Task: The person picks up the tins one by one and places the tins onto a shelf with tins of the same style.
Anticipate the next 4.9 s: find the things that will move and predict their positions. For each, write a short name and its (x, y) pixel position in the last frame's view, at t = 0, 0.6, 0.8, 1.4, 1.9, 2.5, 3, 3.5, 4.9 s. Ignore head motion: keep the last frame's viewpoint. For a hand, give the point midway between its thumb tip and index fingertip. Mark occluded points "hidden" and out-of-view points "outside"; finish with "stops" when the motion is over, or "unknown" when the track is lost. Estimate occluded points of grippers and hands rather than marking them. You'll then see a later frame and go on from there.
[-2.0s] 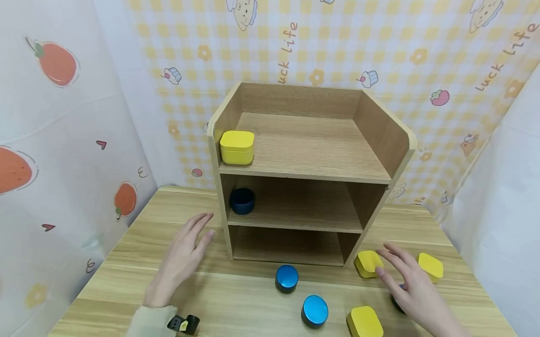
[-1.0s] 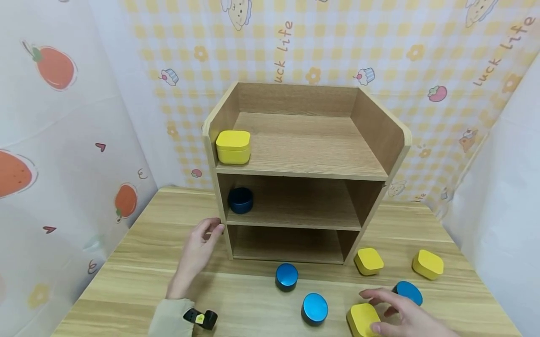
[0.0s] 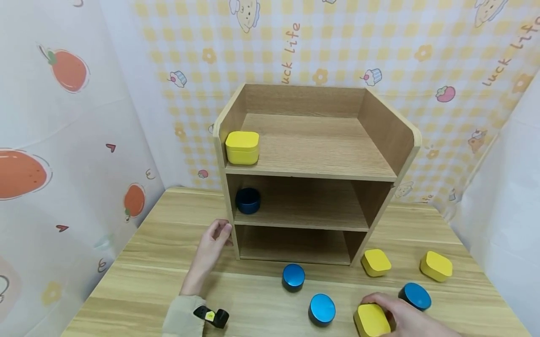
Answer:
yellow square tin: (372, 321) (367, 307) (361, 295) (342, 265) (325, 227) (304, 173) (292, 153) (291, 149) (286, 148)
right hand: (367, 323) (361, 310) (355, 299) (333, 267) (314, 232) (295, 176) (282, 152) (281, 144) (282, 129)

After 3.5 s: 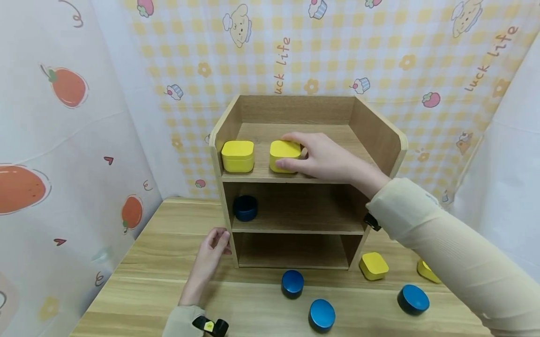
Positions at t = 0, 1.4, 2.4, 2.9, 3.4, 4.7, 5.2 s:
right hand: (275, 150) (275, 135) (369, 193) (406, 221) (383, 242) (367, 265) (370, 261)

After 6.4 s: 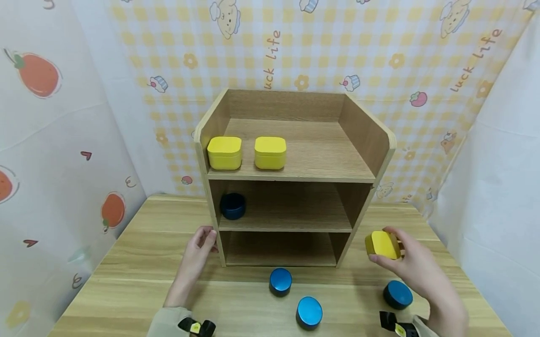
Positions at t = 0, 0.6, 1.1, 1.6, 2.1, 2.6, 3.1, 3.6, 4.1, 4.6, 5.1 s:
yellow square tin: (382, 246) (389, 245) (371, 227) (345, 191) (322, 161) (314, 154) stops
right hand: (375, 245) (383, 246) (364, 229) (338, 192) (312, 159) (305, 149) (301, 146) (301, 145) (304, 140) (323, 169) (380, 207)

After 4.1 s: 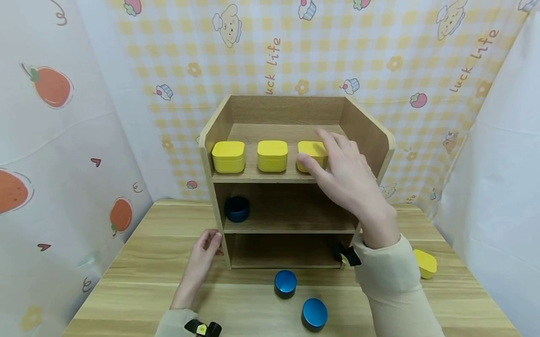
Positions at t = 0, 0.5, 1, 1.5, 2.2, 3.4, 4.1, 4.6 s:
yellow square tin: (425, 264) (425, 264) (425, 264) (425, 264) (425, 264) (419, 261) (419, 259) (418, 249)
right hand: (305, 142) (323, 170) (380, 206) (413, 221) (422, 243) (421, 259) (420, 258) (420, 251)

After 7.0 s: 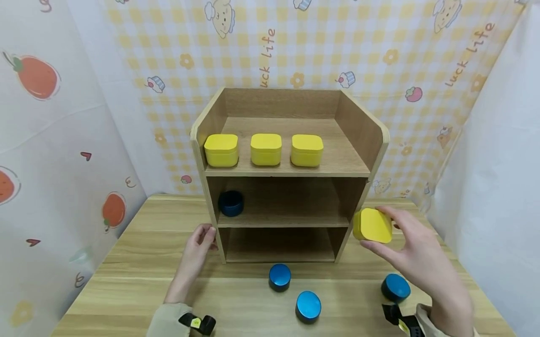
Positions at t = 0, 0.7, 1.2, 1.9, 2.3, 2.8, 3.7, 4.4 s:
yellow square tin: (373, 226) (358, 187) (355, 159) (352, 151) stops
right hand: (368, 229) (353, 190) (349, 161) (344, 151) (344, 150) (348, 153) (366, 163) (374, 199)

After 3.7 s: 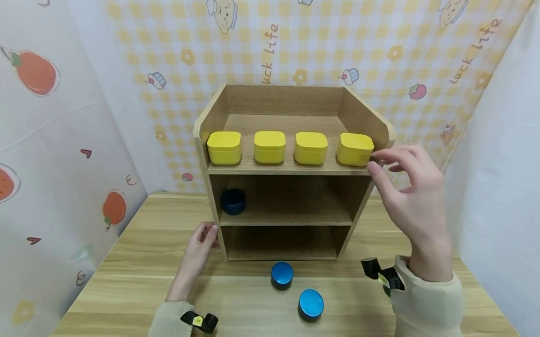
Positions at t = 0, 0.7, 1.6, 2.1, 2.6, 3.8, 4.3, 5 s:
left hand: (213, 230) (213, 229) (213, 229) (212, 229) (206, 225) (263, 249) (277, 265) (281, 279)
right hand: (371, 162) (378, 198) (357, 213) (355, 217) (354, 221) stops

